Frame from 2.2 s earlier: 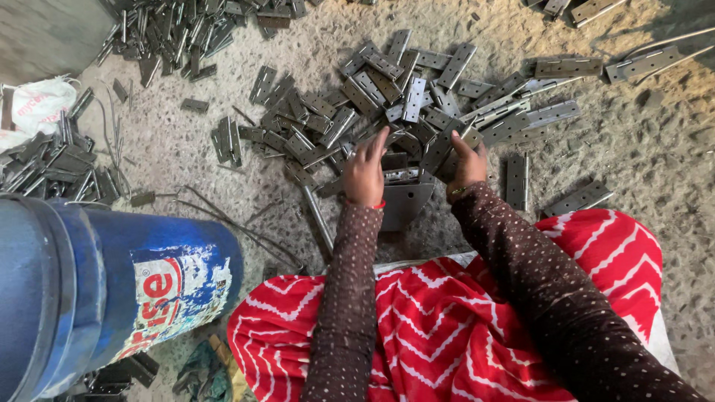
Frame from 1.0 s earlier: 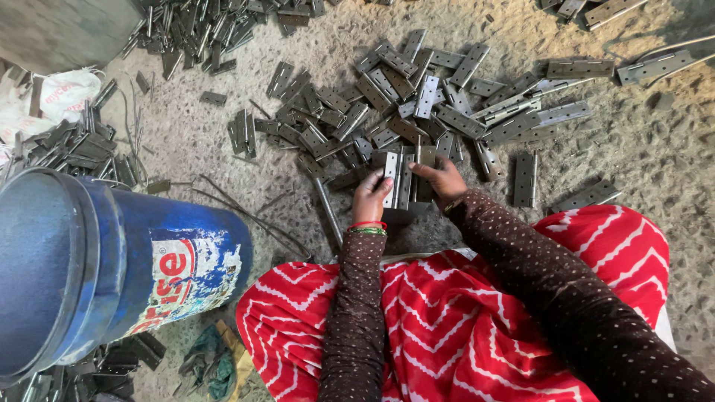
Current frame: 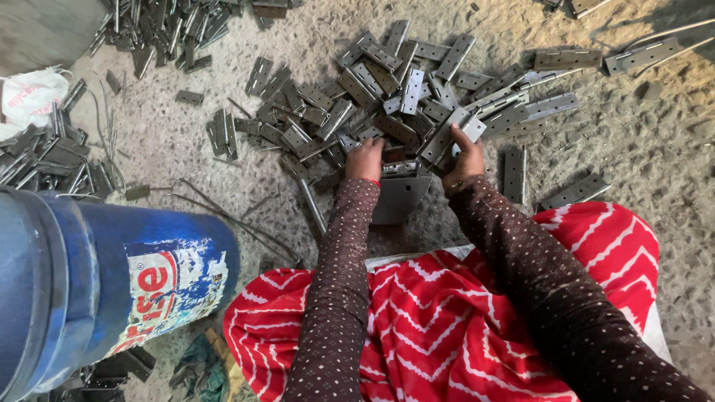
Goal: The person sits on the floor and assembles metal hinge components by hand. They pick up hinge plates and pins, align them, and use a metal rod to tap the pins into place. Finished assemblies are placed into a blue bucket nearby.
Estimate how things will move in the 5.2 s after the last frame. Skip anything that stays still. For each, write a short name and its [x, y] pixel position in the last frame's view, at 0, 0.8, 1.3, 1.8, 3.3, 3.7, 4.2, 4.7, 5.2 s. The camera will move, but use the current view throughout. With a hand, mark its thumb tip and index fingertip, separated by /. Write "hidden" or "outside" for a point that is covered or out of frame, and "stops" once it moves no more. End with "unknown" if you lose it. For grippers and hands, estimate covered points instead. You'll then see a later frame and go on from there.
stack of metal hinges: [451, 136] [443, 139] [420, 140] [456, 132] [454, 119] [457, 116] [458, 120] [425, 136] [420, 144]
metal hinge: hidden hidden hidden hidden hidden [387, 136] [362, 170] [367, 148] hidden
left hand: [375, 152]/[382, 141] [370, 195]/[372, 177] [377, 141]/[371, 126] [405, 161]/[407, 156] [385, 140]/[403, 115] [397, 131]/[397, 124] [371, 188]/[375, 160] [371, 164]/[356, 141] [404, 156]/[400, 130]
right hand: [455, 125]/[464, 122] [447, 125]/[445, 126] [446, 120]/[420, 122] [463, 115]/[464, 114] [477, 106]/[451, 102] [474, 101]/[458, 98] [472, 100]/[456, 103] [433, 120]/[423, 119] [416, 136]/[414, 125]

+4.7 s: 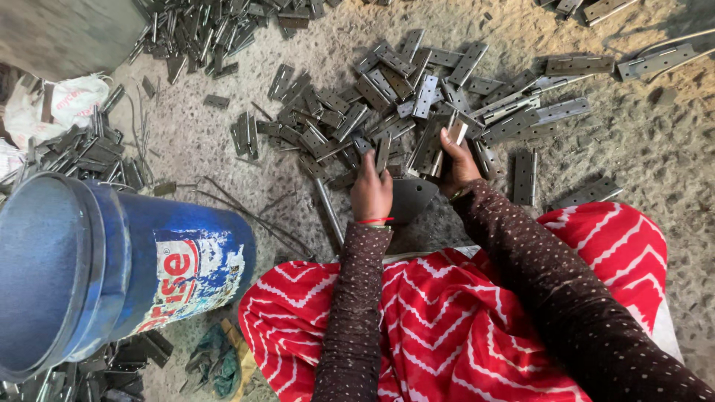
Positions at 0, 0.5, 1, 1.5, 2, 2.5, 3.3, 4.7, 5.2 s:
stack of metal hinges: [438, 145] [433, 153] [428, 152] [426, 156] [432, 154] [423, 159] [508, 111] [491, 120] [469, 127]
left hand: [385, 169]/[372, 147] [417, 163]/[414, 138] [423, 162]/[409, 135] [412, 154]/[408, 141] [413, 166]/[418, 142] [392, 163]/[391, 146] [416, 136]/[431, 118] [392, 193]/[391, 187] [410, 109]/[406, 98]
right hand: [445, 130]/[437, 129] [428, 145]/[429, 134] [428, 146]/[426, 135] [426, 148]/[426, 136] [428, 155]/[427, 139] [425, 163]/[430, 136] [515, 108]/[507, 101] [499, 111]/[492, 113] [492, 113]/[474, 106]

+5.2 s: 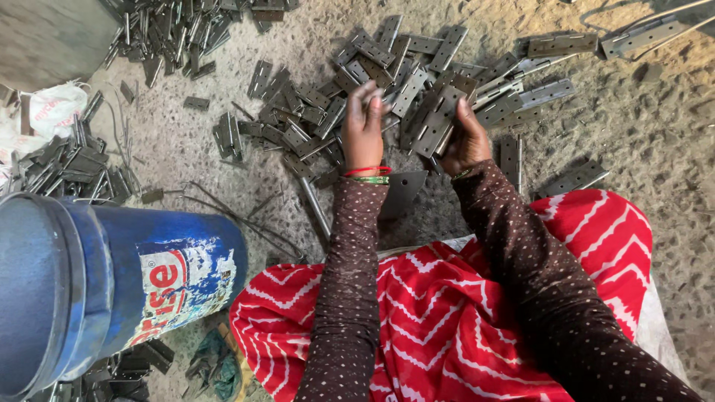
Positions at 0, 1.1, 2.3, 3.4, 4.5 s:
stack of metal hinges: [440, 116] [471, 98] [454, 108] [485, 95] [457, 129]
metal hinge: hidden hidden hidden [401, 83] [384, 171]
left hand: [380, 102]/[375, 90] [386, 158]/[372, 135] [384, 83]/[374, 65] [406, 97]/[401, 85] [385, 188]/[382, 183]
right hand: [461, 101]/[445, 94] [489, 88]/[485, 84] [473, 92]/[463, 90] [505, 81]/[500, 82] [465, 112]/[462, 115]

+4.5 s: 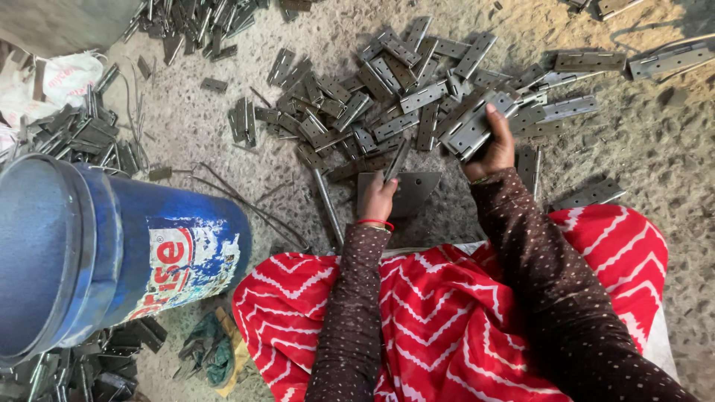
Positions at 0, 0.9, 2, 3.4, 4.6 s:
metal rod: [328, 208] [328, 208] [328, 208] [305, 150] [374, 176]
stack of metal hinges: [476, 125] [450, 130] [419, 161] [404, 169] [409, 172]
left hand: [396, 179]/[392, 174] [437, 139]/[428, 118] [414, 178]/[393, 147] [324, 207]/[298, 193] [373, 215]/[360, 190]
right hand: [487, 109]/[482, 112] [457, 118]/[448, 109] [414, 161]/[422, 137] [399, 192]/[409, 157] [399, 193]/[405, 156]

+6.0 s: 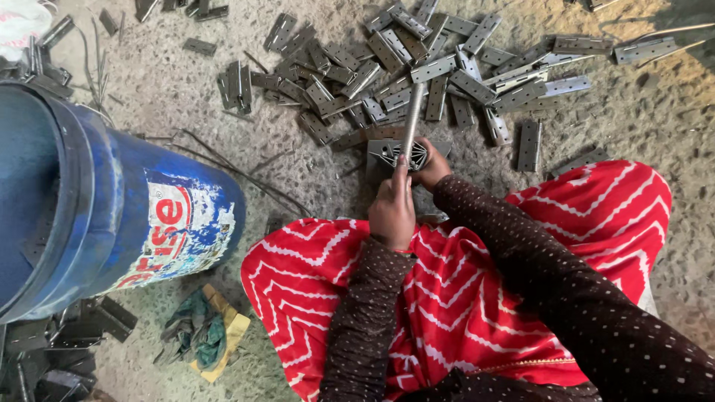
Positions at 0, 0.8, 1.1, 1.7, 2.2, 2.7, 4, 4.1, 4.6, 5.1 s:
metal rod: [411, 130] [373, 135] [388, 146] [319, 167] [309, 174] stops
stack of metal hinges: [409, 156] [401, 158] [405, 161] [395, 160] [402, 163] [28, 82] hidden hidden hidden hidden
stack of metal hinges: hidden hidden hidden hidden hidden hidden hidden hidden [533, 87] [470, 103]
left hand: [407, 185]/[398, 161] [380, 178]/[371, 159] [385, 186]/[379, 165] [360, 176]/[346, 151] [340, 154]/[334, 143] [340, 154]/[332, 153] [434, 134]/[450, 120] [442, 122]/[461, 111] [448, 107]/[453, 103] [399, 130]/[399, 112]
right hand: [402, 177]/[410, 145] [399, 179]/[406, 147] [397, 180]/[403, 150] [391, 182]/[397, 151] [411, 171]/[407, 162] [34, 126]/[34, 37] [559, 81]/[560, 76] [565, 79]/[567, 76] [549, 82]/[550, 78] [474, 94]/[473, 91]

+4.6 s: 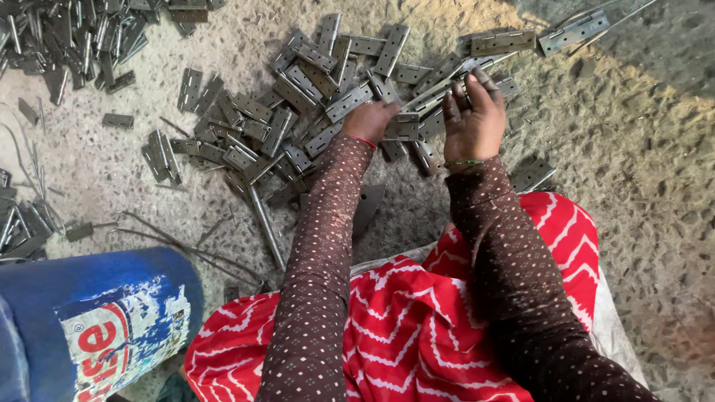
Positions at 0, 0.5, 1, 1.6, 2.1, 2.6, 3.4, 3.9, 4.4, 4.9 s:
stack of metal hinges: [460, 92] [398, 123] [345, 162] [350, 156] [357, 154] [521, 70] [438, 98] [358, 147] [372, 142] [436, 100]
metal hinge: hidden hidden hidden hidden hidden hidden [325, 193] [334, 158] [336, 156] hidden
left hand: [388, 116]/[394, 108] [328, 175]/[320, 159] [347, 183]/[334, 163] [342, 172]/[341, 161] [332, 158]/[338, 150] [447, 132]/[441, 109] [326, 206]/[323, 183] [343, 176]/[319, 142] [322, 160]/[312, 131] [373, 97]/[377, 82]
right hand: [475, 84]/[477, 74] [397, 114]/[399, 106] [350, 154]/[348, 152] [356, 150]/[350, 147] [371, 137]/[360, 132] [569, 77]/[540, 55] [450, 87]/[447, 80] [350, 150]/[354, 144] [364, 135]/[360, 126] [442, 94]/[440, 88]

